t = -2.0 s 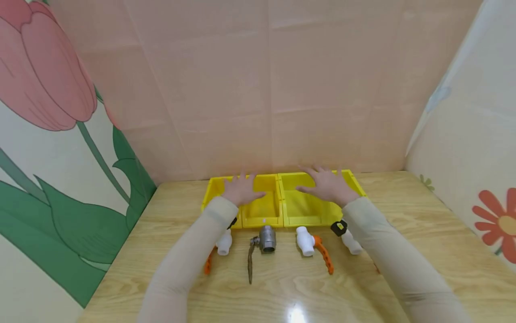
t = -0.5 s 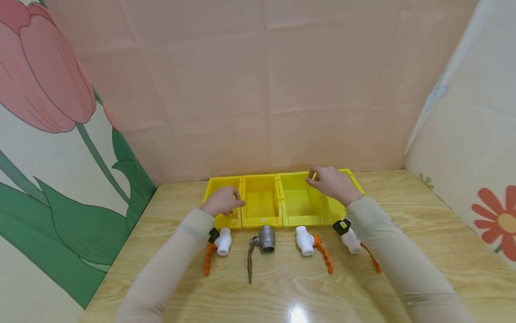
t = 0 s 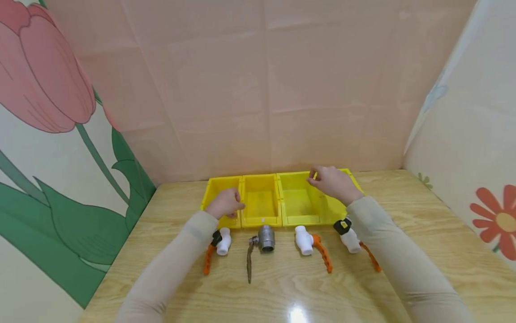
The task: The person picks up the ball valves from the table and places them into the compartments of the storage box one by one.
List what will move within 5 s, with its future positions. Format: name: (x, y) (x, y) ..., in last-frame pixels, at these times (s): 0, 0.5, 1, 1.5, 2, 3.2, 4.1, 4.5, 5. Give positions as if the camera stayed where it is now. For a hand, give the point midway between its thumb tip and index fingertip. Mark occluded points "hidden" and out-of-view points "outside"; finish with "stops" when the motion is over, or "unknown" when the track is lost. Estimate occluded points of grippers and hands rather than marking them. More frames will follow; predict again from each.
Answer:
white ball valve with orange handle: (352, 241) (352, 241) (352, 241) (352, 241) (352, 241) (350, 240) (349, 239) (349, 221) (343, 185)
right hand: (319, 181) (323, 181) (346, 183) (356, 205) (356, 226) (354, 236) (353, 234) (354, 216) (349, 180)

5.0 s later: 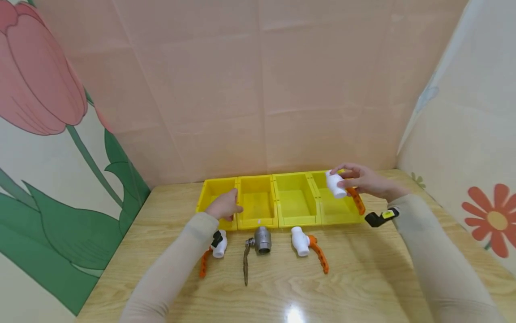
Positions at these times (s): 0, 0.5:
white ball valve with orange handle: (339, 186) (330, 169)
right hand: (344, 180) (335, 164)

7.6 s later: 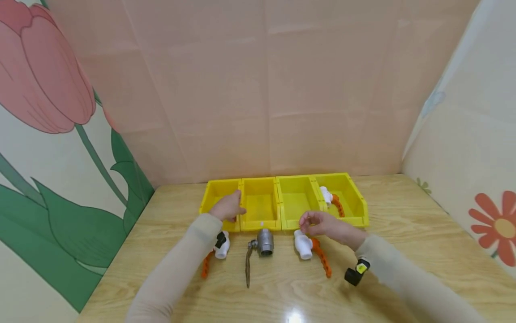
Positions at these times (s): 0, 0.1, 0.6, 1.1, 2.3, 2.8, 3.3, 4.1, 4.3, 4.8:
white ball valve with orange handle: (306, 245) (306, 245) (305, 245) (305, 246) (304, 246) hidden hidden (297, 200) (293, 187) (289, 175)
right hand: (311, 230) (312, 232) (313, 242) (311, 242) (306, 245) unknown

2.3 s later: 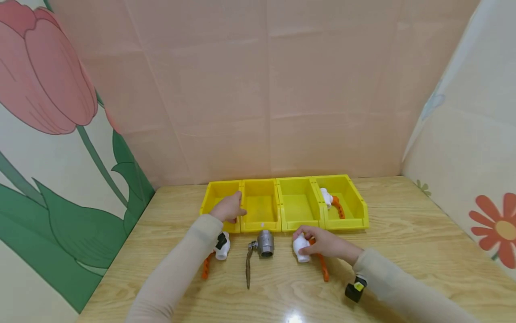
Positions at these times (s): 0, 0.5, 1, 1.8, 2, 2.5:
white ball valve with orange handle: (304, 248) hidden hidden (297, 201) (293, 188) (289, 176)

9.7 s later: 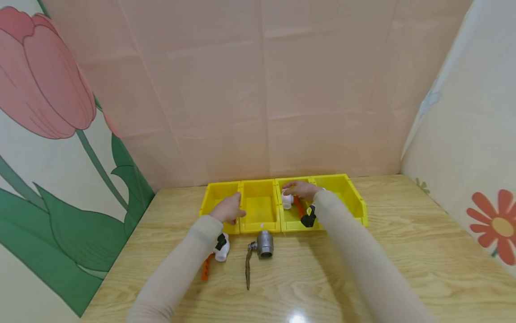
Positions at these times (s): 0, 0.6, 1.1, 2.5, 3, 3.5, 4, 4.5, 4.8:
left hand: (254, 209) (254, 208) (253, 206) (253, 206) (252, 208) (265, 226) (276, 239) (281, 241) (283, 243)

